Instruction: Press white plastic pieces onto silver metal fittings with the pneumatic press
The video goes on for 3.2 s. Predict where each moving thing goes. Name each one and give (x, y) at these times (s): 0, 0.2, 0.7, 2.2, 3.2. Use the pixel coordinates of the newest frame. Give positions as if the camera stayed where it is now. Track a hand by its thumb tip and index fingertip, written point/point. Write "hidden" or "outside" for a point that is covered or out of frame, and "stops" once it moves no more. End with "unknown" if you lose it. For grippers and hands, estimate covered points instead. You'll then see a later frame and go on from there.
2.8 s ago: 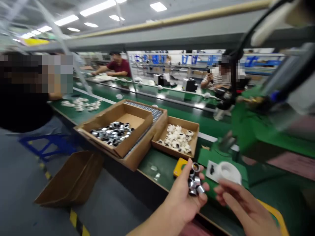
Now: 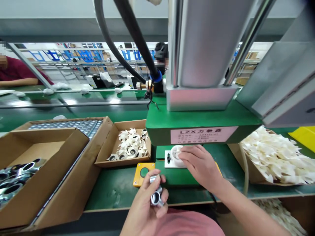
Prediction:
handful of silver metal fittings: (156, 192) (145, 191) (137, 179) (141, 183) (155, 197)
white plastic piece: (178, 155) (176, 153) (175, 153) (179, 155) (175, 165)
left hand: (160, 176)/(158, 172) (150, 175)/(150, 175) (148, 176)/(145, 172) (150, 180)/(147, 178) (154, 177)/(163, 180)
right hand: (186, 158)/(179, 158) (184, 159)/(176, 159) (184, 161)/(175, 160) (214, 178)/(210, 170) (169, 164)/(167, 156)

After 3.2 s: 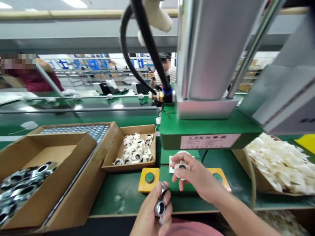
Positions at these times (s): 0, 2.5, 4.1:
handful of silver metal fittings: (160, 202) hidden (145, 191)
white plastic piece: hidden (228, 151) (183, 159)
right hand: (174, 169)/(172, 161) (237, 153)/(236, 151) (193, 178)/(189, 163)

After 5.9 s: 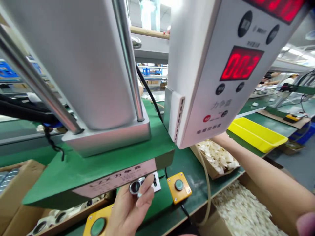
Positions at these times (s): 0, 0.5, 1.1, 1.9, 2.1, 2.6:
handful of silver metal fittings: (137, 187) (93, 224) outside outside outside outside
left hand: (143, 173)/(135, 178) (95, 210)/(97, 202) (94, 231)/(100, 218) outside/(102, 227) outside/(101, 227) outside/(105, 228)

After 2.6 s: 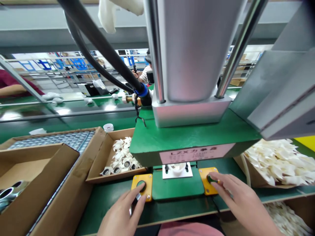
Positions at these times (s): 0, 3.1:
handful of silver metal fittings: (131, 209) (141, 215)
left hand: (145, 196)/(145, 187) (148, 189)/(147, 187)
right hand: (217, 187)/(211, 178) (185, 167)/(178, 166)

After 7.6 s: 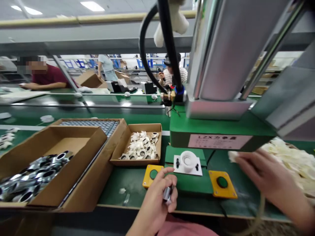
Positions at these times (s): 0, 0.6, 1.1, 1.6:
handful of silver metal fittings: (168, 194) (167, 191) (176, 193) (185, 195)
white plastic piece: (233, 157) (184, 157) (187, 160) (187, 160)
left hand: (172, 179)/(173, 171) (171, 184)/(170, 169) (180, 203)/(184, 171) (186, 177)/(198, 184)
right hand: (239, 159)/(238, 159) (198, 161)/(193, 166) (182, 192)/(176, 192) (194, 185)/(189, 176)

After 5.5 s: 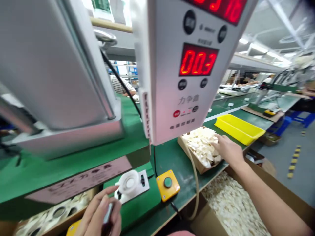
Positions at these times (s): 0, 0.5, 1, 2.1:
handful of silver metal fittings: (108, 216) (111, 219) (113, 223) hidden
white plastic piece: hidden hidden (146, 170) (126, 181)
right hand: (213, 142)/(214, 136) (210, 139)/(213, 139) (149, 174)/(153, 169) (121, 194)/(138, 181)

